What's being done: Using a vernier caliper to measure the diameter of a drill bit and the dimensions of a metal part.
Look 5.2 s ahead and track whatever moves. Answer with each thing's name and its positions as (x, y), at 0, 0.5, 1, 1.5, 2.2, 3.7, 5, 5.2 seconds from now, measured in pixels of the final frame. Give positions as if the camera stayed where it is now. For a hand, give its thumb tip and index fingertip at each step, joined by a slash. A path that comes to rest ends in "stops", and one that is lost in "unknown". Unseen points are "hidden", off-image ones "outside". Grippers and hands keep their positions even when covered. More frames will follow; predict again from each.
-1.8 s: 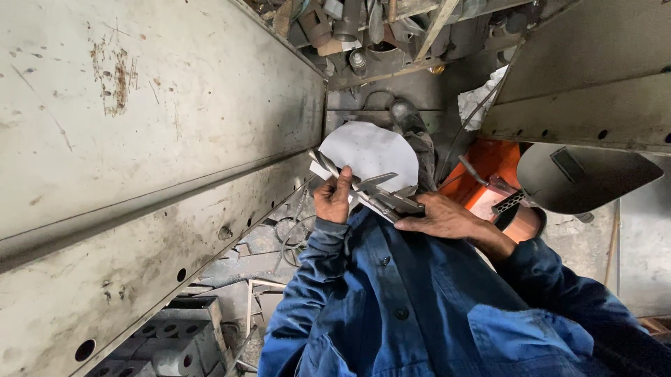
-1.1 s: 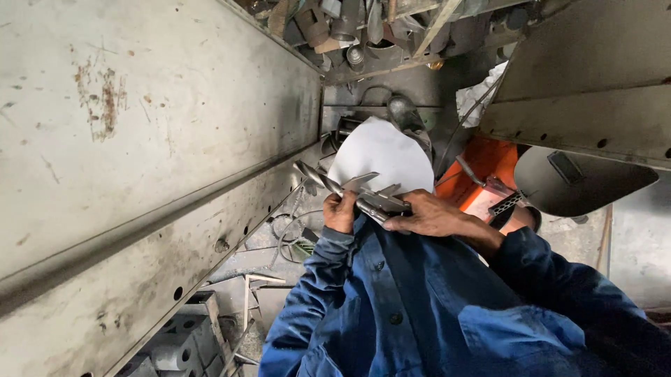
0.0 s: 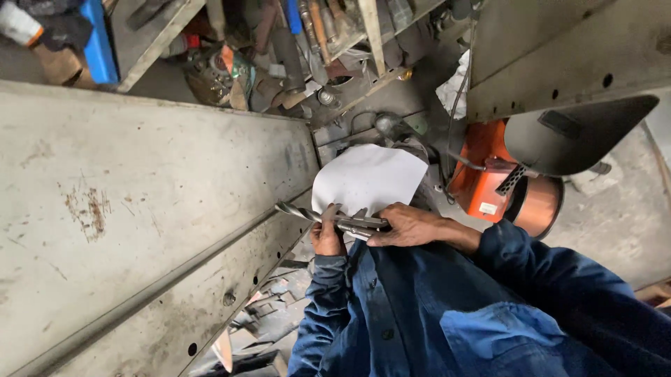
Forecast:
steel vernier caliper: (359, 223) (383, 194) outside outside outside outside (387, 109) (339, 116)
white paper sheet: (369, 180) (354, 180) (351, 189) (357, 187) (361, 174) (361, 174) (380, 193) (365, 205)
shiny twist drill bit: (323, 220) (321, 227) (310, 230) (315, 215) (317, 205) (319, 209) (312, 218) (304, 234)
long dark twist drill bit: hidden hidden outside outside outside outside (345, 190) (332, 191)
left hand: (331, 213)/(336, 209) (330, 221)/(325, 209) (323, 227)/(318, 216) (330, 215)/(321, 201) (335, 209)/(326, 191) (320, 198)/(328, 204) (326, 213)/(340, 213) (327, 235)/(337, 229)
right hand: (371, 246)/(385, 231) (386, 212)/(394, 207) outside outside outside outside (380, 144)/(378, 138) (332, 149)/(334, 143)

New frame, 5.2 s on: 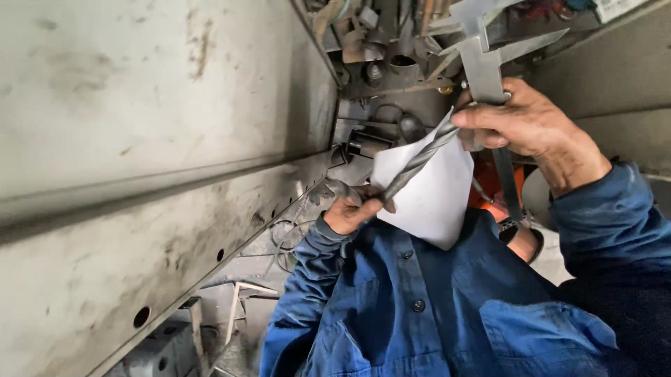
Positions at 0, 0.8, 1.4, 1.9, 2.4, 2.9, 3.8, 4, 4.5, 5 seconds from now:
steel vernier caliper: (488, 92) (458, 117) (428, 173) (420, 182) (423, 189) (426, 187) (430, 191) stops
white paper sheet: (428, 188) (369, 101) (354, 112) (330, 122) (324, 123) (328, 123) (333, 127) stops
shiny twist drill bit: (351, 193) (358, 168) hidden hidden hidden hidden hidden hidden hidden hidden
long dark twist drill bit: (417, 162) (384, 197) (387, 195) (372, 201) (368, 203) (372, 201) (384, 204) stops
left hand: (378, 203)/(385, 201) (382, 198)/(373, 182) (371, 203)/(365, 180) (358, 198)/(350, 180) (356, 193)/(347, 178) (348, 193)/(349, 178) (359, 202)/(352, 181) stops
right hand: (460, 120)/(459, 115) (466, 154)/(473, 113) (439, 209)/(439, 155) (422, 214)/(427, 168) (414, 218)/(422, 173) (417, 218)/(425, 174) (428, 213)/(421, 169) (430, 214)/(422, 170) (428, 224)/(426, 177) (428, 218)/(420, 171)

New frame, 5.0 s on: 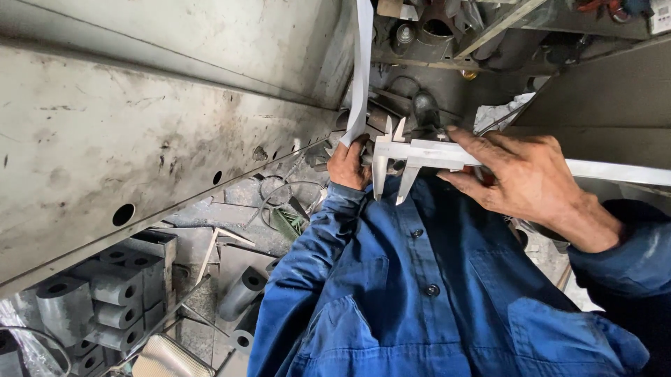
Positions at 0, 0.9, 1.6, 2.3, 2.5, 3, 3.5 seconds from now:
right hand: (448, 182)/(453, 130) (443, 191)/(448, 137) (443, 192)/(448, 140) (443, 192)/(447, 140) (444, 191)/(447, 140) (444, 195)/(445, 140) (444, 188)/(450, 139)

